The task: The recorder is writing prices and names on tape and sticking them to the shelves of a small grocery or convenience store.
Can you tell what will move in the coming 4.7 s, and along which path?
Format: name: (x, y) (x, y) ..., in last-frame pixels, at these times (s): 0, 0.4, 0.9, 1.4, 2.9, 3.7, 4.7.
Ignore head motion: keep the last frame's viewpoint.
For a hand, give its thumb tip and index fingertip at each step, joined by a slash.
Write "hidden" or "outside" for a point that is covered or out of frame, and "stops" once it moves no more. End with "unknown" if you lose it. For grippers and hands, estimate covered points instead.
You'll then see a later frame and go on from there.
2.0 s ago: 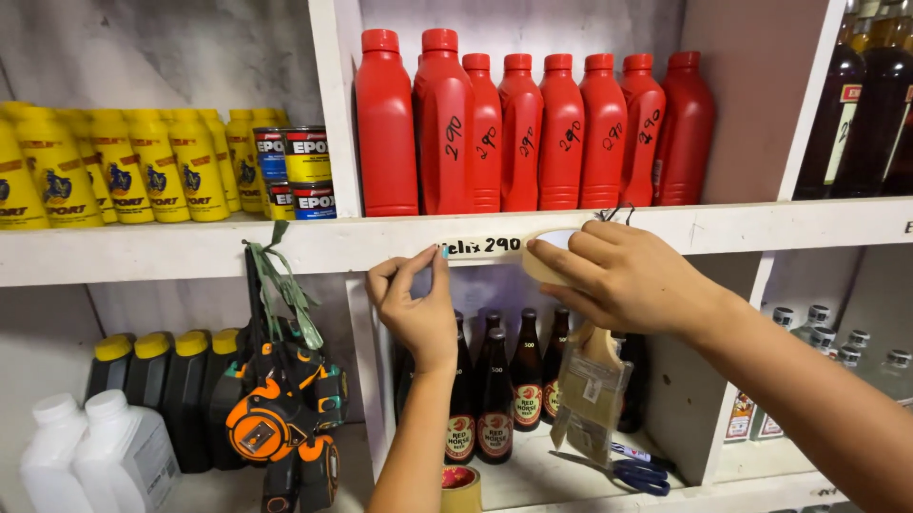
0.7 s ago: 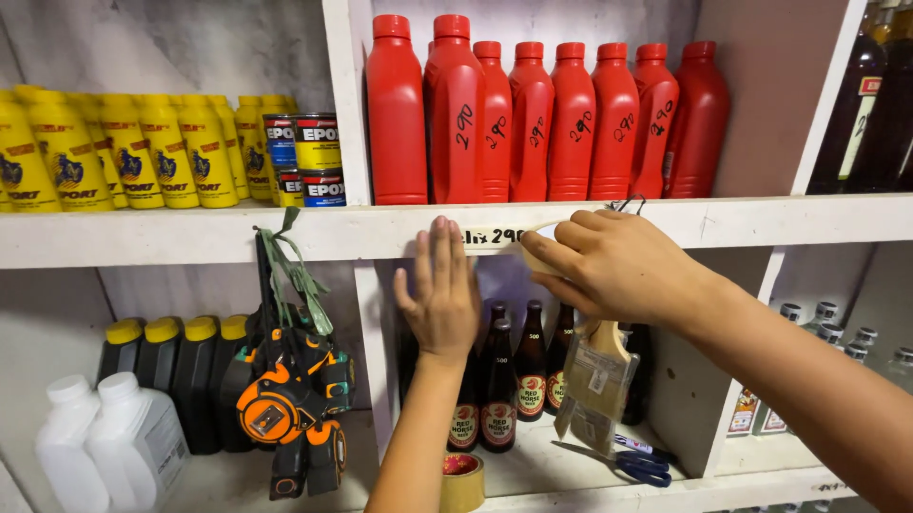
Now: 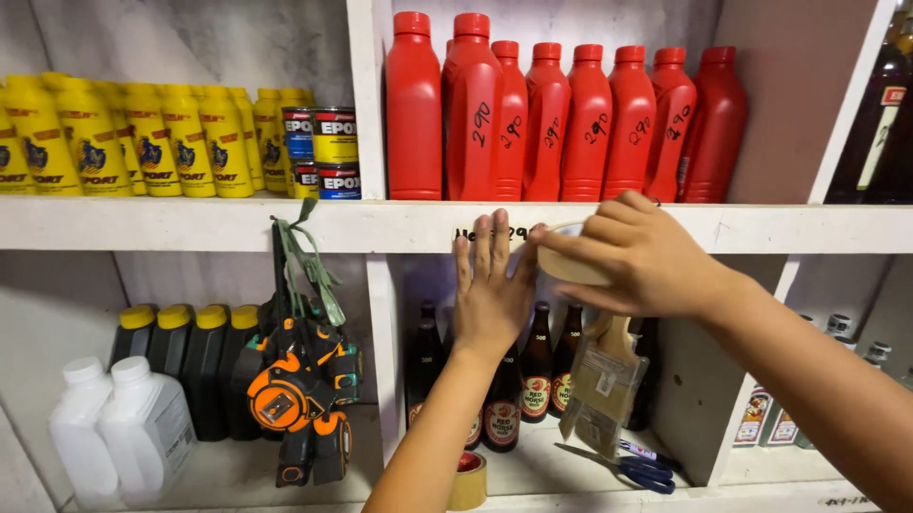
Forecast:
cream masking tape roll: (582, 254) (597, 255) (599, 261) (600, 269) (604, 281) (612, 281) (613, 281)
blue-handled scissors: (631, 469) (631, 469) (631, 469) (631, 469) (660, 159) (616, 147) (613, 147)
left hand: (528, 265)/(532, 225) (526, 271)/(542, 229) (495, 294)/(462, 242) (553, 260)/(593, 249) (559, 291)/(579, 249) (572, 291)/(589, 248) (573, 295)/(591, 250)
right hand: (564, 290)/(543, 236) (616, 297)/(624, 258) (620, 297)/(628, 257) (638, 322)/(641, 259) outside/(817, 376) (564, 442)/(529, 398) (577, 430)/(548, 392)

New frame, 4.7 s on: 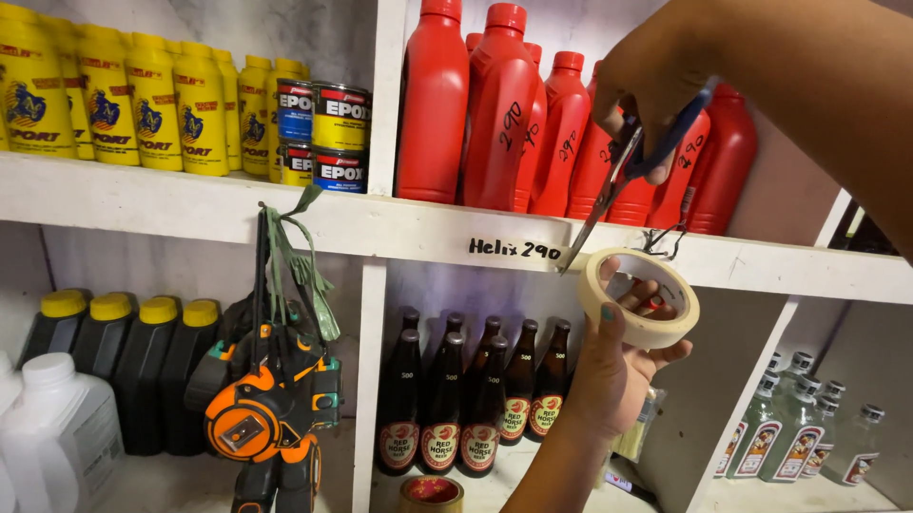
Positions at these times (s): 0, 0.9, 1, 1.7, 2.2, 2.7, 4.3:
cream masking tape roll: (639, 298) (642, 300) (644, 300) (645, 305) (603, 404) (448, 340) (542, 497)
blue-handled scissors: (631, 165) (622, 175) (623, 174) (624, 175) (653, 185) (762, 463) (606, 512)
left hand: (604, 309)/(612, 264) (605, 309)/(615, 265) (605, 309)/(616, 265) (614, 316)/(622, 272) (608, 485)/(589, 426) (466, 302)/(467, 244) (579, 483)/(575, 422)
right hand: (570, 445)/(541, 405) (578, 444)/(550, 404) (579, 443)/(553, 404) (617, 386)/(588, 352) (769, 221)/(728, 200) (842, 446)/(778, 409) (606, 483)/(604, 474)

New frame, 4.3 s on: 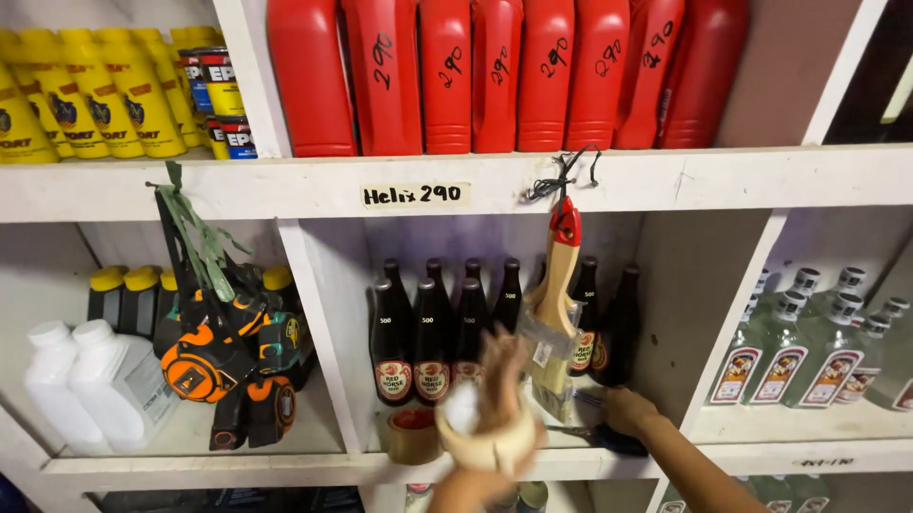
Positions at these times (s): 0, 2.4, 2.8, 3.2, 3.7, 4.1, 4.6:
cream masking tape roll: (486, 430) hidden (532, 508) (566, 505) outside outside outside
permanent marker with white barrel: hidden hidden (641, 455) outside (647, 470) (666, 500) outside
black marker cap: hidden hidden (582, 475) outside outside outside outside
left hand: (532, 417)/(521, 362) outside outside/(525, 462) outside/(576, 492) outside outside outside
right hand: (604, 409)/(605, 400) outside (613, 453)/(585, 449) (584, 511)/outside (642, 479)/(609, 476) outside/(622, 504) outside

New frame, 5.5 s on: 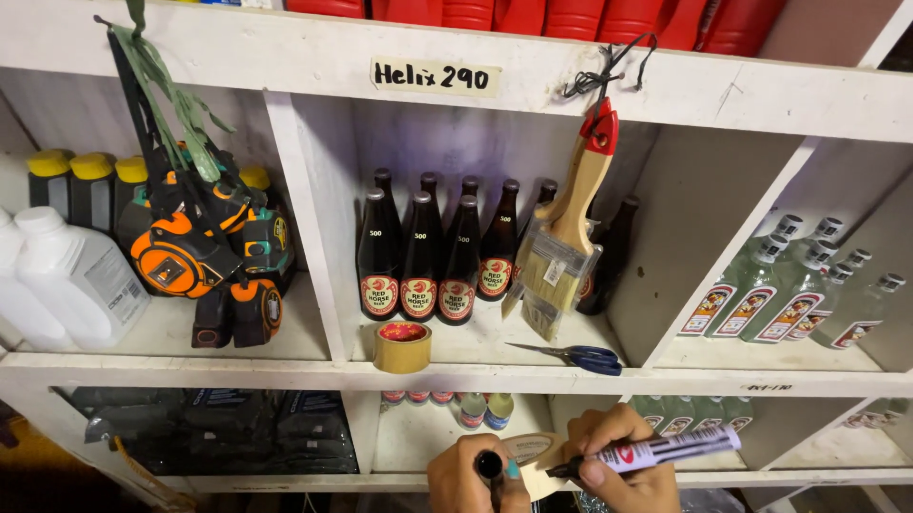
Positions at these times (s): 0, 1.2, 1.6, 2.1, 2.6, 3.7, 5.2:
permanent marker with white barrel: (651, 453) (659, 467) (655, 469) (657, 484) (657, 470) (669, 490) (659, 467)
right hand: (587, 471)/(594, 453) (575, 456)/(596, 457) (568, 458)/(589, 456) (568, 470)/(597, 475) (574, 460)/(595, 462) (576, 466)/(596, 474) (576, 460)/(593, 461)

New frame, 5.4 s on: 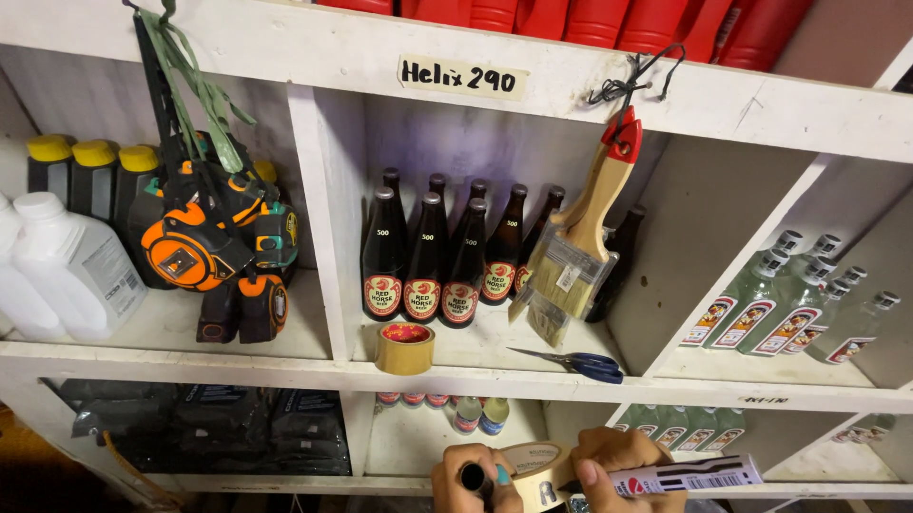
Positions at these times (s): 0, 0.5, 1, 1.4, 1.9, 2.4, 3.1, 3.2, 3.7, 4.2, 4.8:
permanent marker with white barrel: (666, 477) (663, 485) (685, 474) (677, 486) (679, 497) (679, 492) (695, 484) (692, 488) (677, 493) (677, 500) (680, 503)
black marker cap: (475, 479) (474, 482) (467, 483) (463, 484) (465, 480) (461, 482) (450, 487) (448, 485) (443, 485) stops
left hand: (501, 477)/(485, 463) (501, 480)/(485, 466) (497, 480)/(481, 468) (494, 478)/(478, 468) (494, 475)/(479, 466) (496, 474)/(477, 469) (491, 476)/(468, 470) (490, 478)/(468, 471) (483, 471)/(464, 471) stops
right hand: (580, 463)/(601, 470) (577, 471)/(598, 476) (608, 473)/(626, 481) (589, 464)/(610, 475) (585, 470)/(602, 473) (587, 464)/(605, 465) (616, 475)/(626, 478) (612, 472)/(622, 477) (585, 465)/(604, 475) (583, 473)/(599, 489) (591, 475)/(607, 489)

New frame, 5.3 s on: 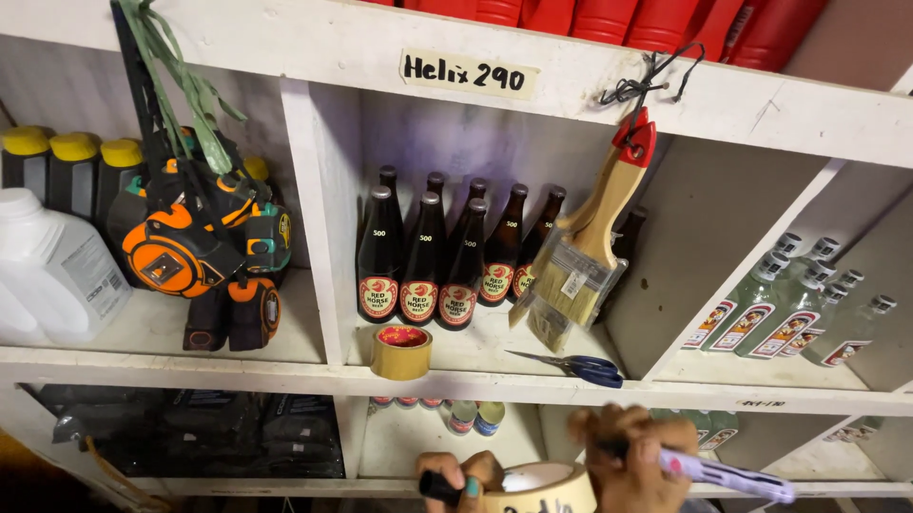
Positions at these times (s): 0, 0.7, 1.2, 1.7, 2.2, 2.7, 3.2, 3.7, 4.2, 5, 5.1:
permanent marker with white barrel: (699, 470) (680, 477) (662, 476) (654, 488) (662, 489) (672, 471) (668, 484) (673, 477) (675, 444) stops
black marker cap: (438, 487) (469, 486) (467, 496) (467, 497) (469, 502) (464, 492) stops
left hand: (480, 480)/(458, 479) (565, 492)/(496, 465) (527, 486)/(493, 469) (513, 479)/(490, 470) (503, 489)/(493, 474) (519, 487)/(491, 471) (525, 483)/(492, 470) (527, 487)/(493, 471) (512, 480)/(489, 465) stops
right hand: (647, 456)/(638, 457) (614, 439)/(630, 435) (575, 463)/(600, 476) (566, 465)/(582, 465) (572, 461)/(596, 475) (583, 465)/(596, 464) (578, 465)/(603, 483) (584, 456)/(601, 467) (597, 446)/(621, 459) (588, 452)/(617, 471) (590, 452)/(610, 469)

